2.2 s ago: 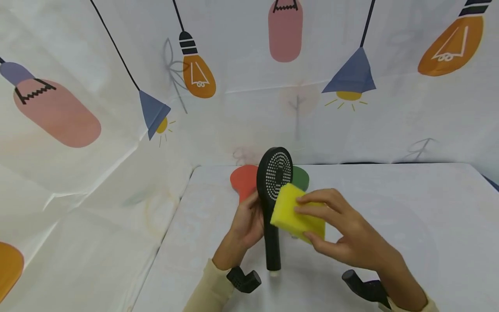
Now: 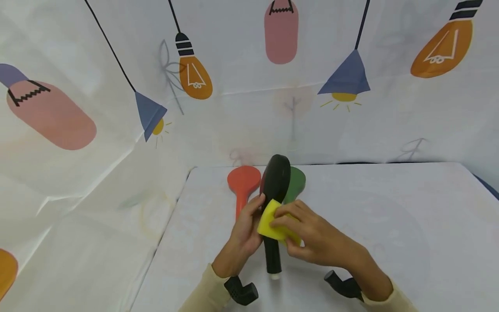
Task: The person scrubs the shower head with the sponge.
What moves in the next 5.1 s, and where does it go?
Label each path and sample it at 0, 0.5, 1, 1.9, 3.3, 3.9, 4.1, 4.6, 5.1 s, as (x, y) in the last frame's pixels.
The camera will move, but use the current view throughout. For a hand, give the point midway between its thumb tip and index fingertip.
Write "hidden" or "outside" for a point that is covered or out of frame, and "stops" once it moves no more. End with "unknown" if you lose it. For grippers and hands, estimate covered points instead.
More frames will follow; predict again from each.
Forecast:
black shower head: (273, 198) (270, 208) (265, 200) (284, 218) (279, 226) (273, 209) (273, 213) (273, 210) (277, 204)
yellow sponge: (279, 224) (279, 241) (294, 297) (301, 193) (286, 208) (277, 235) (275, 247) (288, 297) (280, 227)
left hand: (266, 194) (262, 191) (256, 188) (271, 196) (266, 194) (260, 191) (260, 190) (261, 190) (265, 198)
right hand: (281, 237) (284, 256) (295, 307) (304, 203) (287, 222) (280, 251) (280, 262) (289, 309) (285, 245)

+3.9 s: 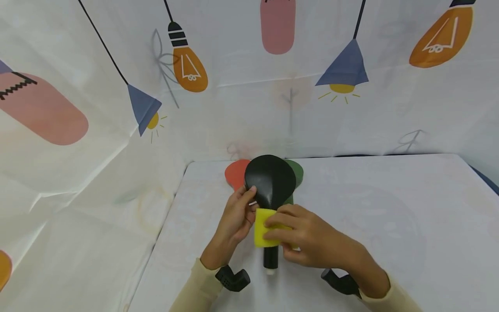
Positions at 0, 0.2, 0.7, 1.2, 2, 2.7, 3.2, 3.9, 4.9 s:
black shower head: (270, 203) (270, 207) (270, 204) (274, 198) (271, 202) (266, 202) (263, 200) (272, 210) (268, 214)
yellow sponge: (274, 229) (272, 240) (285, 290) (277, 220) (271, 228) (269, 253) (293, 266) (287, 189) (278, 201)
left hand: (257, 185) (257, 184) (258, 184) (262, 192) (260, 188) (249, 181) (246, 181) (257, 186) (252, 184)
right hand: (277, 244) (276, 256) (286, 302) (282, 239) (275, 244) (274, 270) (295, 273) (290, 198) (281, 211)

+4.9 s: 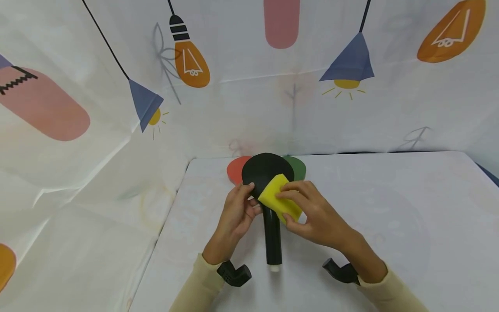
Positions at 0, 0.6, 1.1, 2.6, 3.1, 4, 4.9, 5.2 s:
black shower head: (270, 212) (264, 191) (265, 199) (319, 190) (331, 190) (339, 192) stops
yellow sponge: (281, 199) (274, 216) (274, 242) (364, 207) (390, 177) (399, 179) (386, 180) (385, 180)
left hand: (254, 181) (249, 181) (248, 181) (304, 173) (318, 173) (329, 176) stops
right hand: (283, 209) (278, 230) (280, 260) (372, 214) (396, 179) (404, 180) (392, 182) (391, 182)

